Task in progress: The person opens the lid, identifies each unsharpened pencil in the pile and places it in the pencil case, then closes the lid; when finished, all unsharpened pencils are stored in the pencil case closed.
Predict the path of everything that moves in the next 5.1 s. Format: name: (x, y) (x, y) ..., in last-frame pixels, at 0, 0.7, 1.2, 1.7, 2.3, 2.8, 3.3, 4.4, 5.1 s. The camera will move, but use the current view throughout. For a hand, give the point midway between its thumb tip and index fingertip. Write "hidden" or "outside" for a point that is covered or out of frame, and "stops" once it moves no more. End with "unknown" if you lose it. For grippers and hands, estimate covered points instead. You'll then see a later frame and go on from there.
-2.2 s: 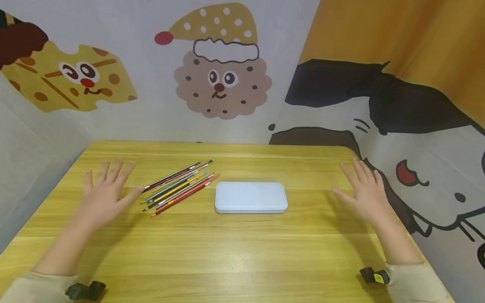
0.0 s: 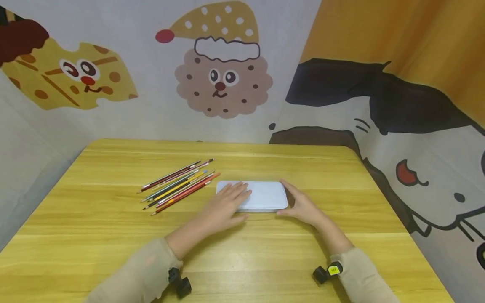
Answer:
light blue pencil case: (252, 196) (252, 196) (252, 196) (252, 195) (253, 195) (253, 195) (253, 194) (253, 186) (252, 183)
left hand: (251, 205) (256, 205) (256, 202) (261, 208) (261, 205) (258, 191) (256, 179) (260, 162) (260, 158)

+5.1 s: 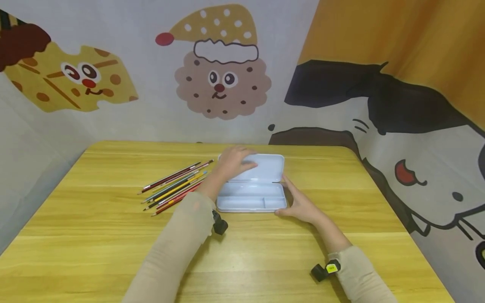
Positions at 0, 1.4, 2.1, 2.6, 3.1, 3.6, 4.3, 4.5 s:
black and silver striped pencil: (173, 175) (173, 175) (173, 175) (173, 175) (172, 176) (170, 176) (163, 170) (164, 167)
left hand: (259, 159) (214, 168) (162, 172) (146, 181) (143, 186) (146, 188) (137, 180) (136, 178)

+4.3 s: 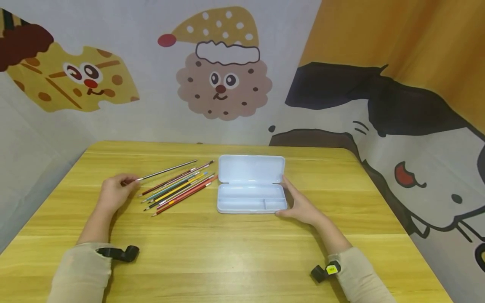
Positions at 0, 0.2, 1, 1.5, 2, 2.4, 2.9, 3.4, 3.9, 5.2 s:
black and silver striped pencil: (166, 170) (167, 167) (196, 165) (221, 178) (240, 185) (250, 187) (254, 188) stops
left hand: (137, 180) (137, 178) (161, 172) (190, 183) (210, 186) (222, 187) (226, 189) (225, 188) (226, 189) (176, 189)

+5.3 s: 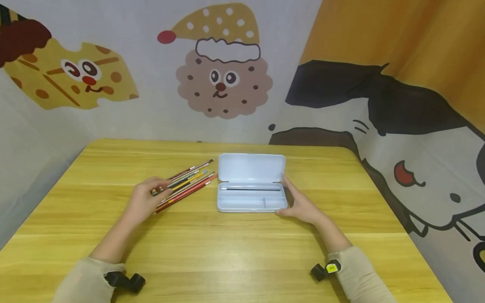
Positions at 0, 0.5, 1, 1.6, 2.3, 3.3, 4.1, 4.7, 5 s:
pale yellow patterned pencil: hidden hidden hidden hidden (177, 177) (178, 168) (212, 176) (233, 184) (241, 185)
left hand: (171, 188) (152, 188) (146, 190) (152, 190) (155, 192) (147, 181) (178, 184) (204, 188) (212, 188)

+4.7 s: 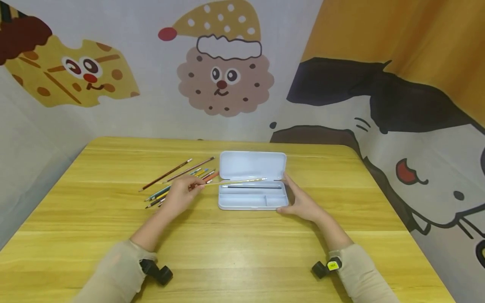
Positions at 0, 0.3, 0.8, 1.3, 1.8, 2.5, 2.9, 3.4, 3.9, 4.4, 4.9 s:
pale yellow patterned pencil: (234, 182) (243, 183) (254, 186) (255, 189) (254, 190) hidden hidden hidden hidden hidden hidden
yellow pencil with blue eraser: (201, 173) (201, 173) (201, 173) (201, 173) (201, 173) (201, 173) (201, 173) (201, 173) (201, 173) (190, 180) (188, 181)
left hand: (205, 186) (214, 187) (225, 186) (227, 187) (227, 189) (210, 192) (193, 192) (178, 190) (171, 191) (168, 193) (169, 195)

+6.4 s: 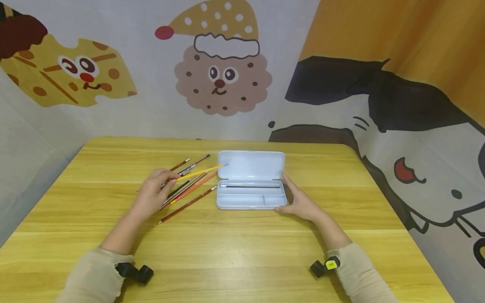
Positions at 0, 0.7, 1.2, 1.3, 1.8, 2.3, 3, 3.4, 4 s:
yellow pencil with blue eraser: (200, 173) (229, 180) (247, 184) (250, 185) (252, 188) stops
left hand: (178, 181) (211, 185) (229, 185) (231, 185) (236, 187) (236, 189) (225, 188) (207, 193) (176, 201)

